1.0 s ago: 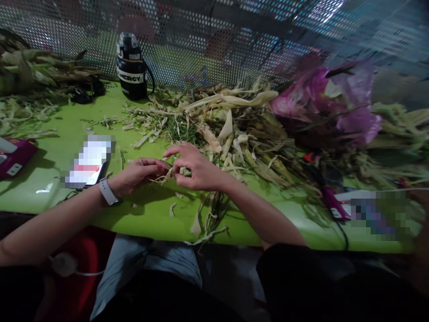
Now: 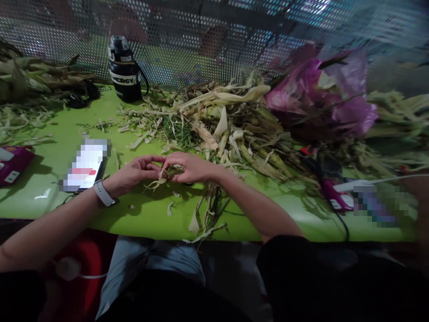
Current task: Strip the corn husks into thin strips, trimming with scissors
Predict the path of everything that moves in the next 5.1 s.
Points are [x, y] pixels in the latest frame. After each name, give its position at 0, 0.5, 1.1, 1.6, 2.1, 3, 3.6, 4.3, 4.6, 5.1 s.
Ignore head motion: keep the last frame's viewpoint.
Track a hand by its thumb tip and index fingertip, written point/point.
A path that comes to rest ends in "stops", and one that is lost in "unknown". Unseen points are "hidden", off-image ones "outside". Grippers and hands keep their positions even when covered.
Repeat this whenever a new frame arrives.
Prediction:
knotted bunch of pale corn husk strips: [162, 176] [158, 168] [162, 165] [161, 161] [166, 163] [162, 171] [166, 167] [166, 163] [162, 165] [163, 168]
left hand: [165, 175]/[168, 162] [162, 172]/[163, 167] [160, 174]/[163, 167] [156, 169]/[163, 160] [161, 163]/[163, 161] [160, 164]/[159, 169] [164, 168]/[161, 172] [164, 168]/[162, 168] [152, 150]/[153, 163] [165, 167]/[160, 165]
right hand: [172, 180]/[165, 176] [170, 170]/[165, 170] [167, 166]/[164, 165] [172, 160]/[171, 161] [176, 159]/[177, 161] [174, 175]/[174, 174] [176, 177]/[174, 178] [171, 160]/[171, 161] [167, 164]/[169, 165] [165, 165]/[166, 166]

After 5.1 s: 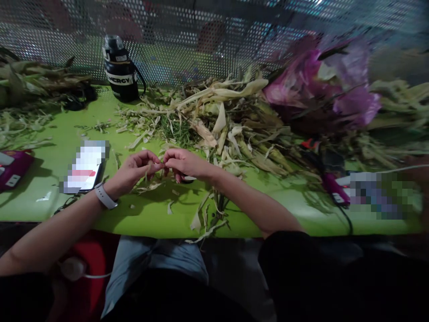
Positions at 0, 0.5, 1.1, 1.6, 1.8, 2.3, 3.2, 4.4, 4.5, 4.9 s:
left hand: [163, 166]/[159, 164] [159, 174]/[163, 158] [158, 179]/[165, 169] [175, 250]/[190, 249] [164, 204]/[176, 202] [158, 173]/[159, 173] [155, 181]/[149, 184] [159, 170]/[152, 177] [157, 166]/[152, 173] [152, 161]/[155, 162]
right hand: [164, 164]/[164, 166] [163, 161]/[165, 165] [164, 164]/[165, 164] [165, 162]/[165, 162] [167, 161]/[166, 161] [168, 161]/[169, 162] [163, 174]/[163, 173] [162, 164]/[164, 164] [161, 166]/[163, 167] [161, 169]/[162, 169]

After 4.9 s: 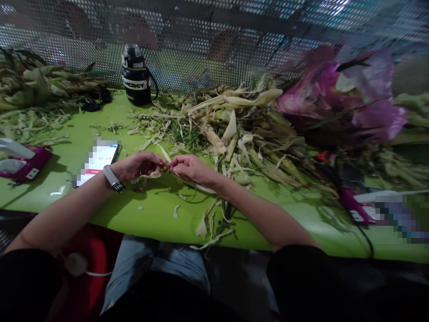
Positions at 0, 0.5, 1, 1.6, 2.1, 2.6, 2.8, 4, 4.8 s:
knotted bunch of pale corn husk strips: [168, 164] [171, 162] [171, 161] [172, 164] [172, 165] [170, 163] [170, 162] [164, 151] [163, 166]
left hand: [162, 163]/[165, 164] [168, 168]/[172, 161] [168, 168]/[171, 165] [169, 171]/[170, 170] [167, 176]/[171, 174] [166, 172]/[169, 172] [167, 172]/[170, 171] [159, 150]/[157, 149] [163, 162]/[161, 163]
right hand: [171, 171]/[171, 171] [174, 165]/[176, 166] [173, 167]/[176, 168] [174, 169]/[177, 170] [173, 171]/[175, 172] [171, 165]/[173, 166] [169, 169]/[174, 168] [172, 179]/[176, 183] [177, 159]/[185, 164]

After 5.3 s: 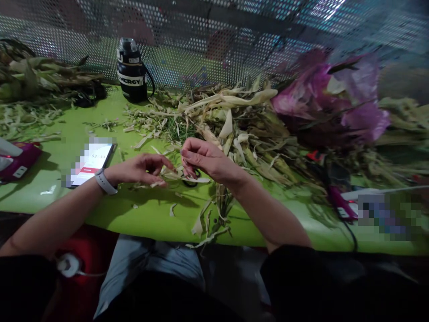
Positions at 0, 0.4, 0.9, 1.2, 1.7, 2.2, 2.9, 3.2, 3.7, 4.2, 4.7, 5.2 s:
knotted bunch of pale corn husk strips: [169, 174] [165, 147] [155, 133] [154, 131] [155, 137] [154, 137] [148, 137] [148, 136] [150, 138] [149, 135] [151, 133] [155, 137]
black-handled scissors: [186, 180] [186, 180] [186, 180] [180, 174] [179, 174] [191, 169] [159, 157] [159, 156] [161, 157] [164, 155] [165, 155] [168, 158]
left hand: [167, 184]/[174, 174] [161, 152]/[162, 147] [152, 139]/[149, 125] [150, 138]/[145, 127] [152, 142]/[147, 131] [153, 141]/[157, 140] [152, 142]/[155, 137] [153, 144]/[156, 137] [154, 146]/[158, 139] [148, 137]/[151, 135] [148, 138]/[151, 134] [151, 140]/[155, 136]
right hand: [180, 155]/[186, 161] [183, 156]/[189, 162] [211, 124]/[216, 129] [188, 173]/[191, 173] [194, 182]/[194, 176] [206, 176]/[203, 170] [172, 155]/[171, 169] [170, 157]/[170, 170] [169, 156]/[169, 169] [167, 160]/[172, 167] [163, 164]/[173, 164] [164, 166]/[174, 164]

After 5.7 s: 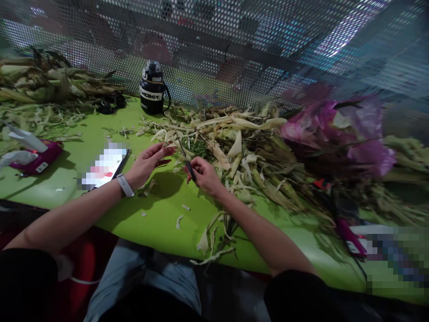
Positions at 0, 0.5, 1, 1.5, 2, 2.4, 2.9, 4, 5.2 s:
knotted bunch of pale corn husk strips: [172, 148] [165, 138] [175, 161] [172, 159] [181, 162] [177, 165] [177, 167] [179, 162] [183, 160]
black-handled scissors: [188, 164] [183, 185] [179, 189] stops
left hand: [167, 148]/[170, 146] [159, 141]/[162, 144] [169, 168]/[174, 162] [170, 145]/[171, 128] [182, 162]/[177, 165] [179, 164]/[176, 170] [181, 169]/[178, 172] [184, 154]/[178, 162] [187, 160]/[180, 165]
right hand: [181, 169]/[190, 171] [186, 194]/[185, 184] [183, 161]/[177, 155] [178, 163]/[178, 161] [185, 164]/[185, 164] [188, 165]/[190, 167] [186, 168]/[188, 173] [188, 171]/[183, 155] [187, 165]/[188, 165]

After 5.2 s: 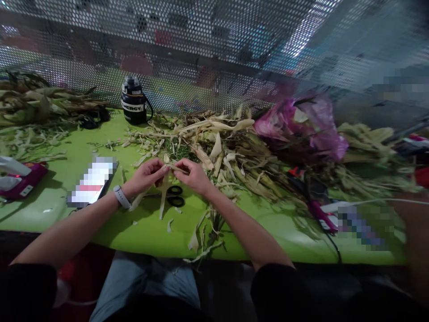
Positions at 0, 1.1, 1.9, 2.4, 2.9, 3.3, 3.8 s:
knotted bunch of pale corn husk strips: [168, 168] [167, 168] [169, 177] [168, 167] [167, 167] [168, 169] [166, 173]
right hand: [173, 173]/[174, 172] [173, 169]/[177, 170] [171, 176]/[170, 168] [174, 170]/[175, 170] [170, 172]/[175, 177] [171, 172]/[175, 175] [168, 179]/[172, 181]

